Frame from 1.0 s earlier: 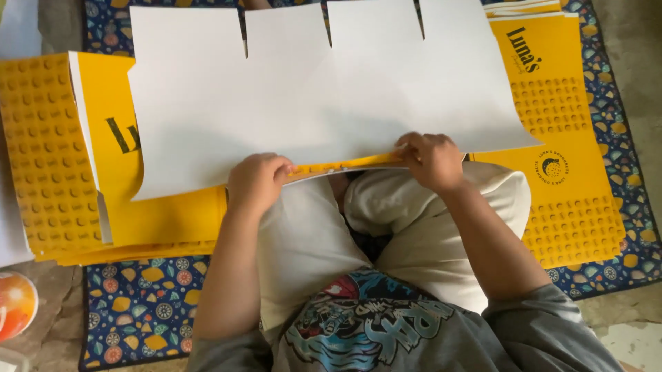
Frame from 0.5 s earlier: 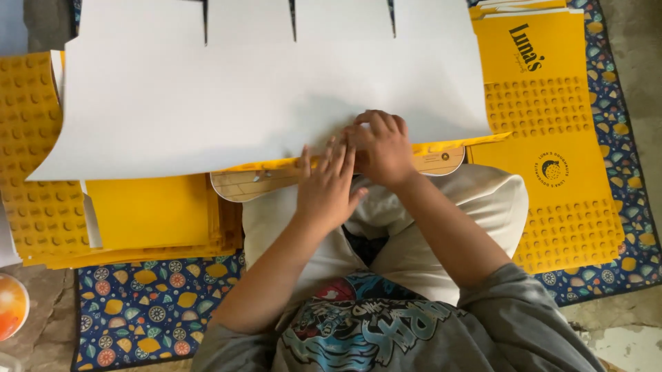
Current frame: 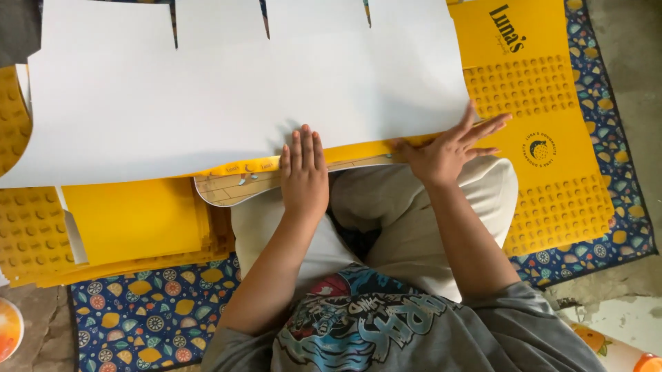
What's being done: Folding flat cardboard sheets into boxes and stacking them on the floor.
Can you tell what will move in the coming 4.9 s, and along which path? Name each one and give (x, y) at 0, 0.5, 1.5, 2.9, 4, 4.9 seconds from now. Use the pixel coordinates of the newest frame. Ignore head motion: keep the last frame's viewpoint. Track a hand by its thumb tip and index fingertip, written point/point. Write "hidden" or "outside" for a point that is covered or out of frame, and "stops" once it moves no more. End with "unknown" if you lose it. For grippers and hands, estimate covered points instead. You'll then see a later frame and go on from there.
white and yellow cardboard box sheet: (250, 88) (252, 90) (245, 108) (253, 105) (267, 106) (346, 91)
left hand: (319, 170)/(314, 135) (318, 167)/(303, 133) (353, 151)/(348, 149) (316, 165)/(314, 142) (331, 185)/(310, 146) (313, 171)/(307, 171)
right hand: (398, 138)/(473, 101) (411, 144)/(498, 132) (423, 137)/(454, 121) (452, 128)/(450, 125) (414, 141)/(423, 139) (420, 147)/(420, 139)

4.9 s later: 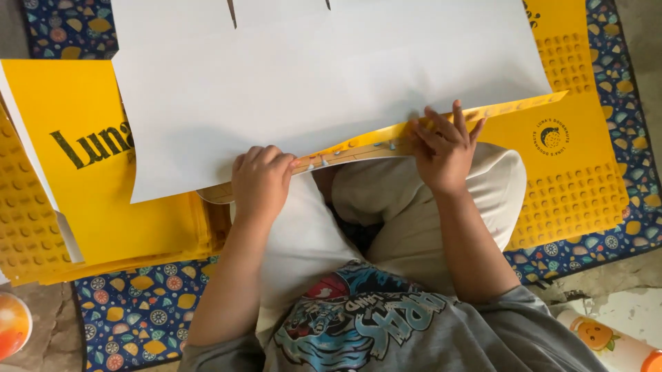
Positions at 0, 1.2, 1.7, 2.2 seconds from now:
white and yellow cardboard box sheet: (331, 74) (343, 73) (355, 65) (382, 44)
left hand: (298, 163)/(292, 163) (255, 174)/(218, 136) (259, 162)/(229, 130) (255, 176)/(245, 172)
right hand: (413, 134)/(414, 126) (363, 154)/(361, 132) (267, 198)/(267, 171) (336, 159)/(333, 143)

